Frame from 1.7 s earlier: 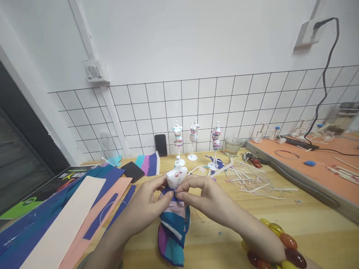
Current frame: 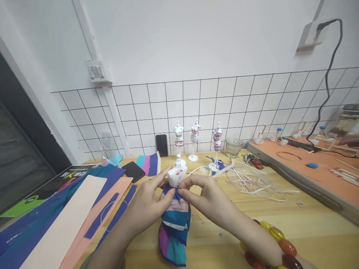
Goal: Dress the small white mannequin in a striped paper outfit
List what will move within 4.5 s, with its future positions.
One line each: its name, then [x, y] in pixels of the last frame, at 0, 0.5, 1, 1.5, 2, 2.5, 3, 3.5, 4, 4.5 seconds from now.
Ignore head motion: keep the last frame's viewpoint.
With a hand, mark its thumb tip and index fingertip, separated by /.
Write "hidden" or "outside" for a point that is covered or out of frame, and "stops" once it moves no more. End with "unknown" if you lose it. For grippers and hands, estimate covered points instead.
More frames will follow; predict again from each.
small white mannequin in striped paper dress: [176, 212] [176, 212] [175, 211] [175, 210] [178, 209] [179, 214] [173, 214] [166, 215] [160, 211] [162, 210]
left hand: [174, 188]/[180, 169] [174, 188]/[179, 166] [174, 186]/[177, 165] [173, 186]/[174, 162] [176, 185]/[176, 164] [180, 184]/[180, 169] [171, 178]/[171, 172] [169, 179]/[169, 173] [161, 172]/[161, 167] [164, 174]/[163, 168]
right hand: [181, 190]/[180, 196] [180, 189]/[181, 196] [177, 188]/[179, 193] [179, 188]/[179, 196] [180, 184]/[181, 187] [176, 188]/[185, 183] [177, 205]/[173, 194] [173, 211]/[168, 221] [179, 220]/[165, 223] [177, 224]/[165, 228]

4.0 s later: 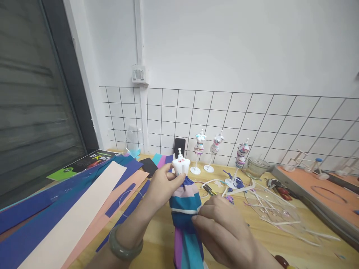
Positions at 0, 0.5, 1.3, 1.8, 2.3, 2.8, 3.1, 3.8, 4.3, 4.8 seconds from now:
small white mannequin in striped paper dress: [185, 209] [187, 209] [188, 209] [186, 207] [184, 206] [183, 209] [184, 209] [185, 212] [186, 213] [187, 216]
left hand: [187, 174]/[185, 169] [189, 176]/[188, 171] [190, 178]/[188, 172] [184, 173]/[182, 174] [183, 173]/[180, 174] [182, 176]/[182, 175] [185, 177]/[183, 178] [187, 181]/[186, 182] [187, 181]/[187, 181] [188, 185]/[189, 185]
right hand: [204, 223]/[191, 221] [203, 226]/[194, 225] [199, 224]/[187, 220] [200, 219]/[198, 214] [190, 227]/[181, 227] [196, 211]/[189, 210] [198, 215]/[187, 209] [200, 217]/[186, 208] [200, 213]/[188, 207] [197, 219]/[185, 212]

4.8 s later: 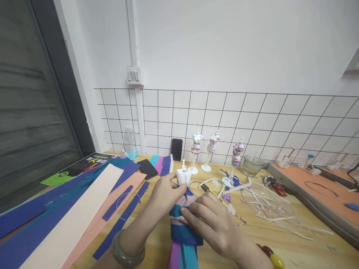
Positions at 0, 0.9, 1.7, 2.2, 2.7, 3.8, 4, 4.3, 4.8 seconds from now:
small white mannequin in striped paper dress: [183, 217] [187, 211] [193, 217] [195, 218] [195, 219] [192, 219] [193, 220] [193, 219] [203, 224]
left hand: [185, 185]/[185, 186] [188, 178]/[187, 171] [197, 187]/[199, 183] [192, 180]/[202, 179] [194, 182]/[200, 184] [197, 183]/[202, 180] [199, 185]/[205, 177] [199, 185]/[200, 171] [198, 187]/[200, 189]
right hand: [192, 219]/[181, 212] [202, 211]/[194, 204] [194, 196]/[193, 187] [194, 194]/[195, 190] [197, 195]/[195, 192] [195, 194]/[193, 193] [194, 193]/[195, 192] [196, 194]/[196, 191] [211, 200]/[201, 192]

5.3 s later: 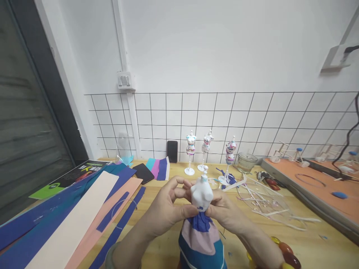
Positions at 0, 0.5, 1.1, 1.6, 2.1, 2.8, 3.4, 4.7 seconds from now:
small white mannequin in striped paper dress: [201, 233] [196, 225] [192, 225] [199, 223] [214, 212] [212, 212] [207, 229] [199, 226]
left hand: [200, 210]/[192, 191] [196, 198]/[188, 175] [196, 193]/[191, 176] [181, 178]/[186, 173] [199, 207]/[206, 190] [192, 205]/[203, 208] [199, 197]/[194, 201] [196, 196]/[189, 204]
right hand: [203, 211]/[193, 213] [199, 201]/[188, 195] [194, 203]/[190, 199] [198, 194]/[194, 192] [215, 176]/[206, 175] [214, 176]/[208, 176] [211, 203]/[197, 195] [196, 208]/[193, 199]

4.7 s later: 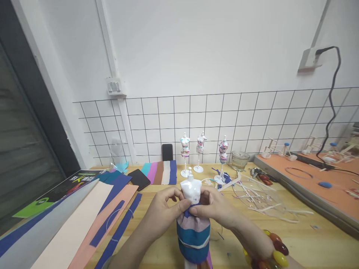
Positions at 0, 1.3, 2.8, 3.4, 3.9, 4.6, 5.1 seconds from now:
small white mannequin in striped paper dress: [194, 230] [193, 215] [190, 217] [187, 215] [186, 215] [196, 213] [198, 211]
left hand: [190, 199]/[183, 208] [182, 205]/[193, 195] [188, 202]/[195, 200] [185, 197]/[187, 195] [184, 198]/[189, 193] [185, 193]/[188, 184] [181, 198]/[188, 201]
right hand: [190, 212]/[187, 203] [191, 202]/[190, 188] [192, 203]/[185, 187] [187, 200]/[179, 187] [182, 207]/[179, 191] [197, 177]/[193, 189] [200, 175]/[199, 187]

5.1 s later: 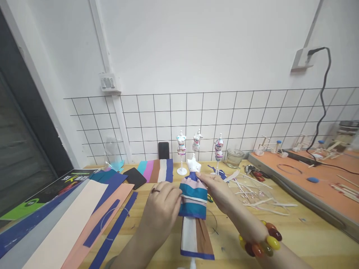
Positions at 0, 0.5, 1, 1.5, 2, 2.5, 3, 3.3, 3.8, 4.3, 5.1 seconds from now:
small white mannequin in striped paper dress: [194, 208] [196, 203] [195, 205] [196, 204] [185, 209] [181, 210] stops
left hand: [177, 195]/[183, 199] [182, 197]/[185, 196] [189, 206]/[194, 211] [189, 209]/[196, 209] [185, 191]/[187, 183] [185, 194]/[186, 188] [182, 196]/[185, 191] [182, 196]/[186, 189] [182, 194]/[186, 188] [181, 192]/[186, 184] [180, 188]/[187, 185]
right hand: [195, 173]/[194, 184] [201, 168]/[198, 179] [200, 169]/[208, 185] [201, 168]/[203, 183] [188, 191]/[179, 190] [185, 192]/[184, 205] [186, 191]/[184, 209] [185, 194]/[183, 208] [184, 193]/[175, 189] stops

